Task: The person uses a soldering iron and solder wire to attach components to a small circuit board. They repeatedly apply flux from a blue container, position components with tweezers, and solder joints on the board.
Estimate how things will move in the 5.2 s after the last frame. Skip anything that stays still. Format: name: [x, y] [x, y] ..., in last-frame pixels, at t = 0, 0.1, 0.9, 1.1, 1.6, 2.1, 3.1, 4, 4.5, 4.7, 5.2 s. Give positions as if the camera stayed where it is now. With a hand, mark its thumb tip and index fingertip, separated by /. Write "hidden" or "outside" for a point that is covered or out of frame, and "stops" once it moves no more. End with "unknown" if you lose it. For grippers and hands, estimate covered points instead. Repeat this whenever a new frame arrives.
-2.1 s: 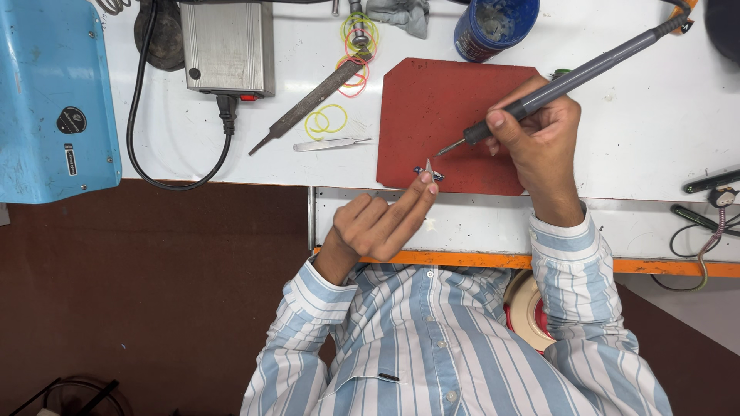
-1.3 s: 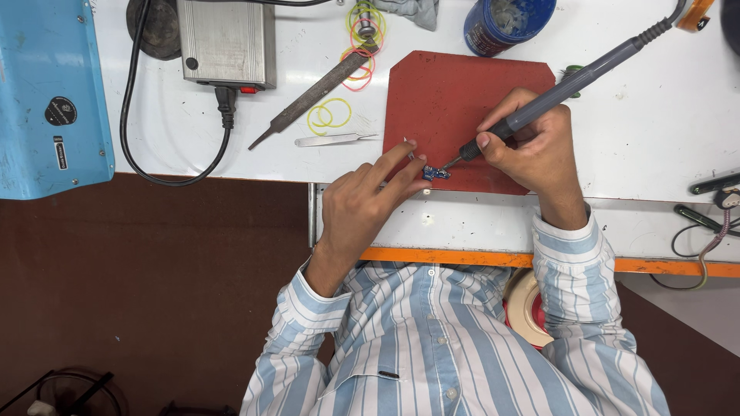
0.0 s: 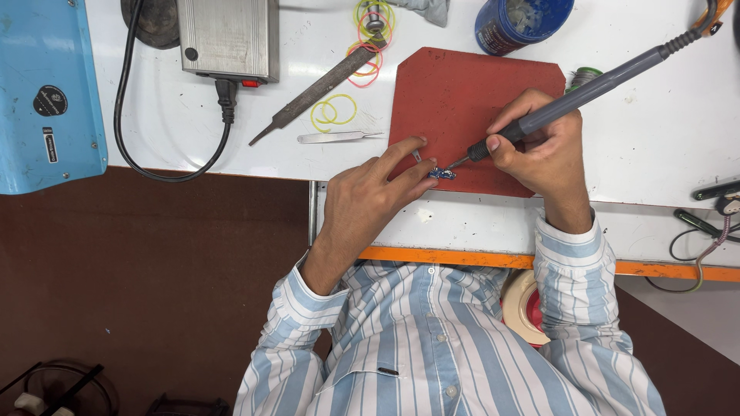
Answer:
grey soldering iron: [564, 105] [564, 106] [584, 97] [577, 98] [565, 104] [563, 102] [561, 105] [566, 110] stops
left hand: [431, 190]/[429, 169] [431, 190]/[428, 170] [418, 184]/[425, 174] [423, 187]/[425, 174] [431, 181]/[427, 164] stops
right hand: [486, 135]/[500, 131] [487, 137]/[501, 133] [522, 121]/[528, 118] [512, 129]/[519, 124] [493, 134]/[507, 127] [489, 135]/[502, 128] [488, 136]/[501, 129] [483, 137]/[505, 133] [482, 141]/[508, 135] [482, 144]/[510, 136] [480, 149]/[510, 139]

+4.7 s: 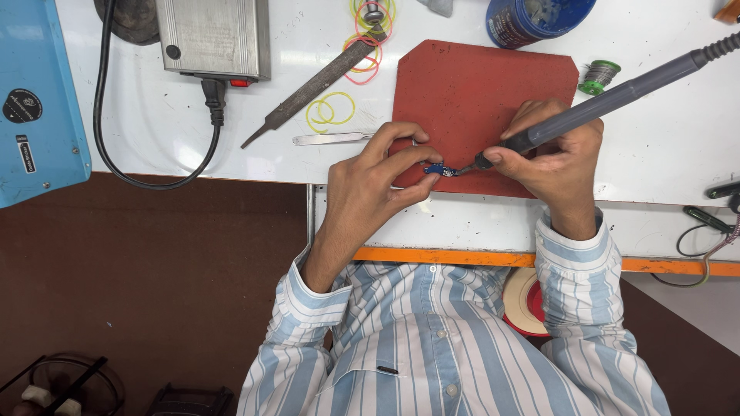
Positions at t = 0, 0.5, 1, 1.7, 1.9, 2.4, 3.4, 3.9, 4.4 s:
grey soldering iron: [580, 113] [581, 116] [587, 100] [591, 99] [586, 95] [568, 125] [573, 153] [568, 157] [575, 159]
left hand: [435, 182]/[433, 161] [434, 184]/[432, 163] [432, 179]/[432, 157] [413, 170]/[407, 149] [411, 157]/[413, 144] [394, 147]/[398, 140] [390, 151]/[394, 146] [393, 160]/[397, 154] [401, 180]/[409, 156]
right hand: [485, 149]/[514, 141] [484, 154]/[515, 144] [510, 132]/[526, 131] [522, 120]/[530, 126] [528, 114]/[533, 118] [521, 167]/[523, 170] [551, 179]/[579, 201] [554, 174]/[584, 199] [575, 162]/[599, 189]

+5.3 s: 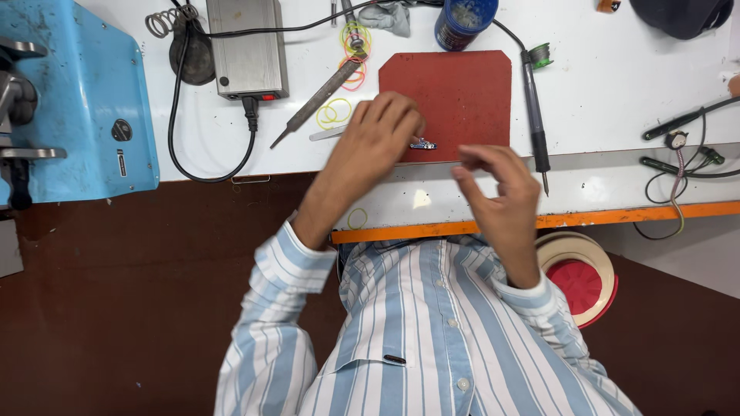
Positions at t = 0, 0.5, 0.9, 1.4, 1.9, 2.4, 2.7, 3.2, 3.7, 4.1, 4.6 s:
small scalpel blade: [462, 130] [498, 131] [536, 117] [511, 133] hidden hidden hidden [506, 107] [462, 139] [448, 147] [445, 147]
blue flux container: [465, 20] [465, 20] [484, 9] [487, 81] [482, 96] [483, 93] [485, 87] [469, 49] [440, 28] stops
left hand: [411, 140]/[413, 127] [489, 101]/[476, 54] [494, 29]/outside [532, 100]/[494, 57] [520, 108]/[499, 94] [518, 103]/[507, 85] [520, 102]/[509, 69] [497, 56]/outside [444, 37]/outside [423, 130]/[419, 102] [425, 132]/[418, 117]
right hand: [457, 172]/[464, 155] [507, 121]/[511, 113] [564, 97]/[566, 91] [532, 128]/[560, 108] [509, 116]/[535, 111] [507, 112]/[524, 104] [518, 102]/[534, 94] [553, 85]/[557, 72] [475, 129]/[477, 117] [450, 141]/[451, 130] [447, 144]/[448, 131]

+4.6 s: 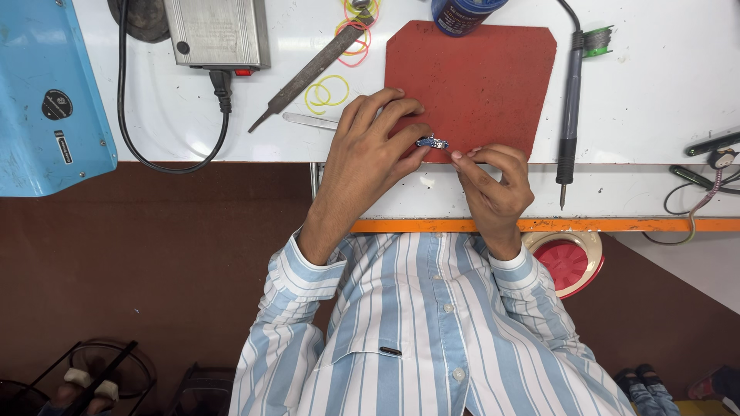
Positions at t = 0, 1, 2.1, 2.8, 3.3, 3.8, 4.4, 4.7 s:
small scalpel blade: [450, 150] [451, 144] [450, 151] [446, 159] [443, 148] [435, 150] stops
right hand: [451, 164]/[454, 157] [459, 141]/[461, 138] [455, 167]/[457, 159] [453, 167]/[455, 158] [444, 162]/[442, 153] [437, 170]/[433, 159] [440, 165]/[432, 156] [434, 167]/[428, 154]

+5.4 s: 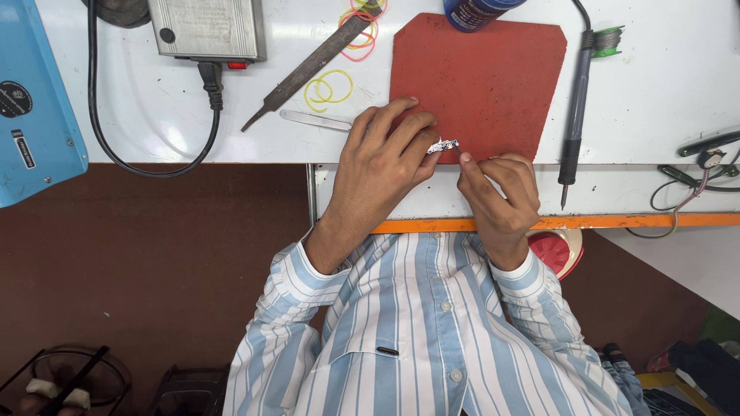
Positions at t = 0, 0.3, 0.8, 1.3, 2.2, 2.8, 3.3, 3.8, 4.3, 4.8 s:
grey soldering iron: [575, 119] [575, 119] [575, 119] [575, 119] [575, 119] [575, 119] [575, 119] [575, 119] [575, 126] [582, 81]
small scalpel blade: [460, 150] [463, 157] [448, 156] [449, 157] [465, 145] [466, 142] [458, 153] [486, 117] stops
left hand: [436, 159]/[430, 139] [437, 159]/[429, 139] [433, 158]/[428, 138] [436, 156]/[428, 138] [444, 155]/[433, 141] [444, 156]/[433, 141] [443, 156]/[433, 141] [445, 157]/[440, 140] [447, 164]/[443, 147] [446, 163]/[445, 146]
right hand: [463, 167]/[463, 156] [463, 170]/[466, 162] [447, 172]/[452, 164] [449, 169]/[453, 161] [472, 149]/[474, 148] [470, 151]/[475, 144] [458, 166]/[466, 156] [519, 135]/[531, 129] [566, 144]/[592, 147] [562, 100]/[553, 106]

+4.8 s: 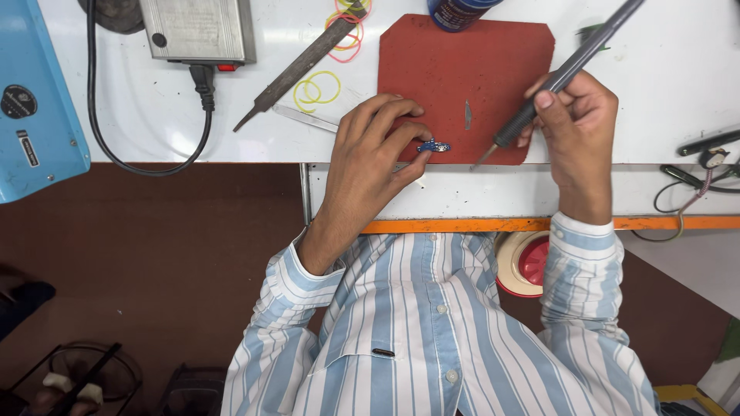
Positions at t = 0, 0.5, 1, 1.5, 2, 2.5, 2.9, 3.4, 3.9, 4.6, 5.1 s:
metal tweezers: [308, 119] [308, 119] [308, 119] [308, 119] [321, 125] [338, 143] [411, 158] [426, 160] hidden hidden [427, 150]
left hand: [425, 159]/[423, 141] [429, 157]/[426, 139] [430, 158]/[427, 138] [361, 140]/[359, 113] [322, 144]/[332, 115] [343, 150]/[338, 135] [400, 179]/[413, 149] [406, 177]/[428, 148] [409, 170]/[429, 150] stops
right hand: [538, 94]/[532, 101] [523, 85]/[522, 86] [521, 88]/[522, 87] [520, 90]/[520, 89] [524, 88]/[521, 91] [524, 88]/[524, 89] [525, 87]/[523, 88] [527, 88]/[524, 89] [527, 88]/[525, 89] [532, 89]/[530, 87] [532, 91]/[532, 90]

